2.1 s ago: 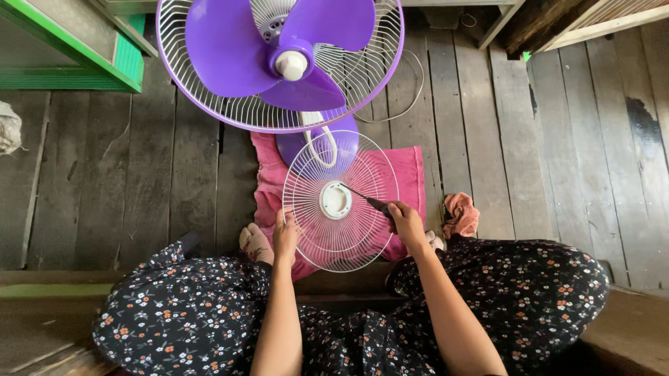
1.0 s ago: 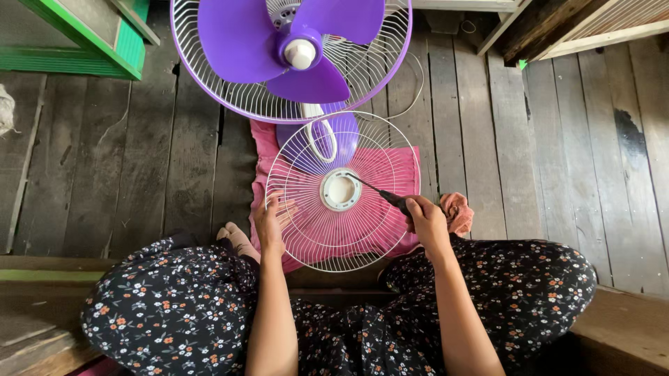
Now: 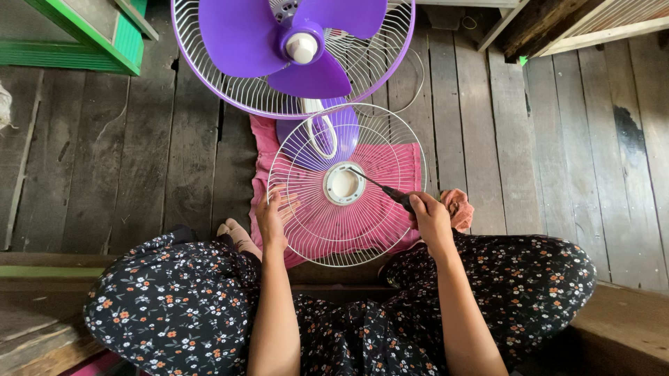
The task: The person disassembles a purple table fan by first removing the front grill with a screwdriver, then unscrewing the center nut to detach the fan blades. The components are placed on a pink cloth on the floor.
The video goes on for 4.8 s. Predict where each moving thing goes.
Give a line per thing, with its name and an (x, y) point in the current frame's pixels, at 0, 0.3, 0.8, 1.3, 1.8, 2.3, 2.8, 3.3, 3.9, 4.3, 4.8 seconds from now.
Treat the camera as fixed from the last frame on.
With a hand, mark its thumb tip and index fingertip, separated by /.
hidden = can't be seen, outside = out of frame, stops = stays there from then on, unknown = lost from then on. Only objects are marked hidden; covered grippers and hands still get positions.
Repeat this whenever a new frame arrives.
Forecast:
black-handled screwdriver: (386, 189) (387, 189) (385, 190) (383, 191) (381, 194) (379, 192) (380, 201) stops
left hand: (275, 191)/(283, 185) (275, 190)/(284, 184) (278, 191)/(286, 185) (278, 186)/(284, 178) (276, 185)/(281, 175) (280, 185)/(282, 174) (291, 190)/(290, 176) stops
right hand: (414, 198)/(406, 197) (415, 197)/(406, 197) (404, 202)/(407, 195) (401, 204)/(402, 201) (406, 201)/(397, 209) (389, 211)/(398, 201) (383, 218)/(394, 214) (387, 218)/(392, 205) (385, 216)/(388, 213) (386, 215)/(391, 207) (388, 213)/(385, 212)

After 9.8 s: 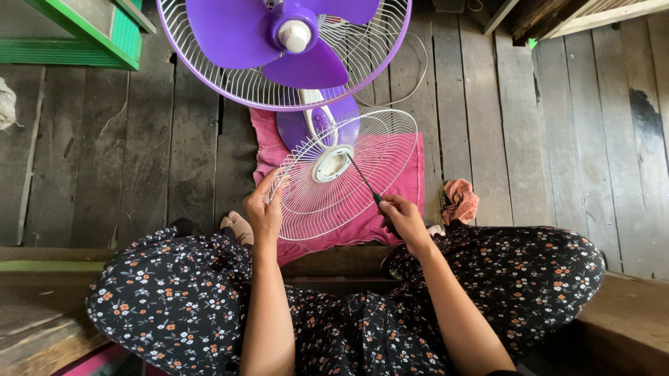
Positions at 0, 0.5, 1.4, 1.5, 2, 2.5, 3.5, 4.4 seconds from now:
white wire front fan grill: (338, 168) (336, 169) (338, 169) (340, 171) (348, 171) (360, 174) (346, 167) (340, 168)
black-handled screwdriver: (374, 193) (375, 193) (381, 199) (381, 199) (383, 199) (388, 202) (377, 203) (373, 202)
left hand: (280, 185)/(279, 168) (284, 183)/(282, 167) (287, 185)/(286, 170) (289, 185)/(288, 171) (299, 185)/(297, 169) (318, 186)/(313, 171) (292, 180)/(291, 168) (279, 177)/(282, 166)
right hand: (383, 205)/(381, 201) (385, 203)/(380, 202) (389, 208)/(387, 208) (389, 208)/(386, 207) (388, 207)/(387, 205) (393, 209)/(391, 212) (386, 216)/(387, 212) (379, 216)/(386, 208)

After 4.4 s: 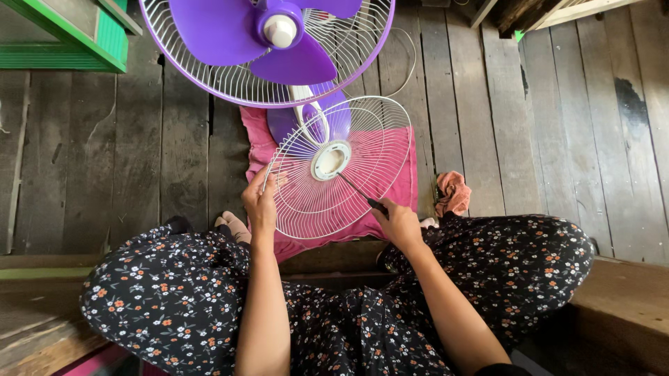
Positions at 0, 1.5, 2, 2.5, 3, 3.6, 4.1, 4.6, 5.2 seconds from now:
right hand: (374, 211)/(380, 203) (373, 211)/(372, 208) (375, 210)/(374, 213) (375, 210)/(371, 218) (381, 211)/(374, 215) (377, 212)/(370, 217) (376, 210)/(370, 217) (376, 210)/(371, 216) (372, 218)/(379, 211)

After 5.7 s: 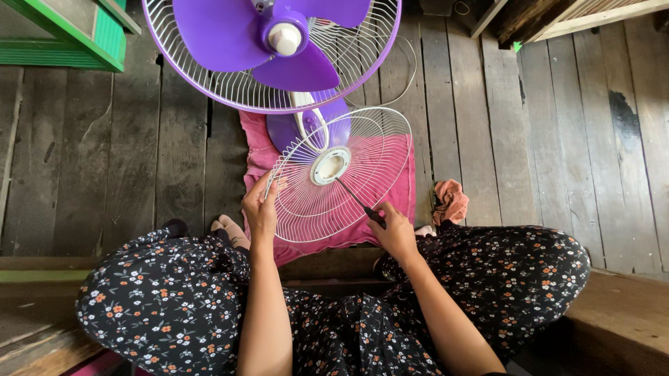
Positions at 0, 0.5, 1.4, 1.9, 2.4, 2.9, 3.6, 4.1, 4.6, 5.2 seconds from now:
white wire front fan grill: (334, 170) (334, 167) (335, 168) (335, 168) (335, 167) (334, 167) (354, 179) (352, 177) (324, 169) (307, 162)
black-handled screwdriver: (364, 206) (364, 206) (364, 207) (364, 207) (366, 208) (367, 208) (378, 194) (373, 192) (392, 203) (384, 190)
left hand: (274, 182)/(275, 169) (273, 181)/(274, 167) (273, 181)/(274, 167) (274, 181)/(274, 169) (276, 181)/(275, 169) (275, 181)/(275, 169) (297, 191)/(296, 177) (300, 194)/(296, 177) (279, 191)/(273, 176) (267, 185)/(263, 172)
right hand: (371, 220)/(378, 211) (372, 218)/(375, 218) (372, 219)/(374, 215) (376, 214)/(373, 218) (374, 219)/(375, 215) (371, 228)/(379, 216) (365, 186)/(361, 192) (356, 186)/(356, 188) (377, 203)/(378, 203) (371, 194)/(371, 194)

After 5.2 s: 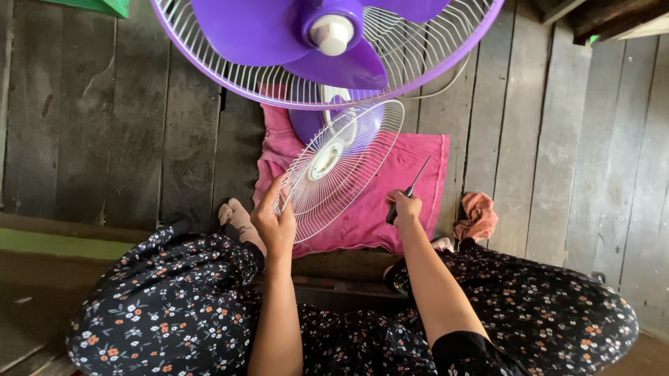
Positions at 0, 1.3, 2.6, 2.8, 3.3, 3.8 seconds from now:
white wire front fan grill: (333, 167) (362, 175) (370, 185) (373, 182) (369, 185) (368, 189)
black-handled screwdriver: (408, 191) (367, 224) (376, 225) (376, 223) (370, 231) (373, 237)
left hand: (285, 189)/(281, 174) (292, 192)/(291, 174) (296, 193)/(298, 174) stops
right hand: (393, 193)/(393, 192) (377, 245)/(373, 236) (384, 239)/(388, 233) (383, 245)/(390, 235) (382, 247)/(380, 238) (385, 243)/(380, 242)

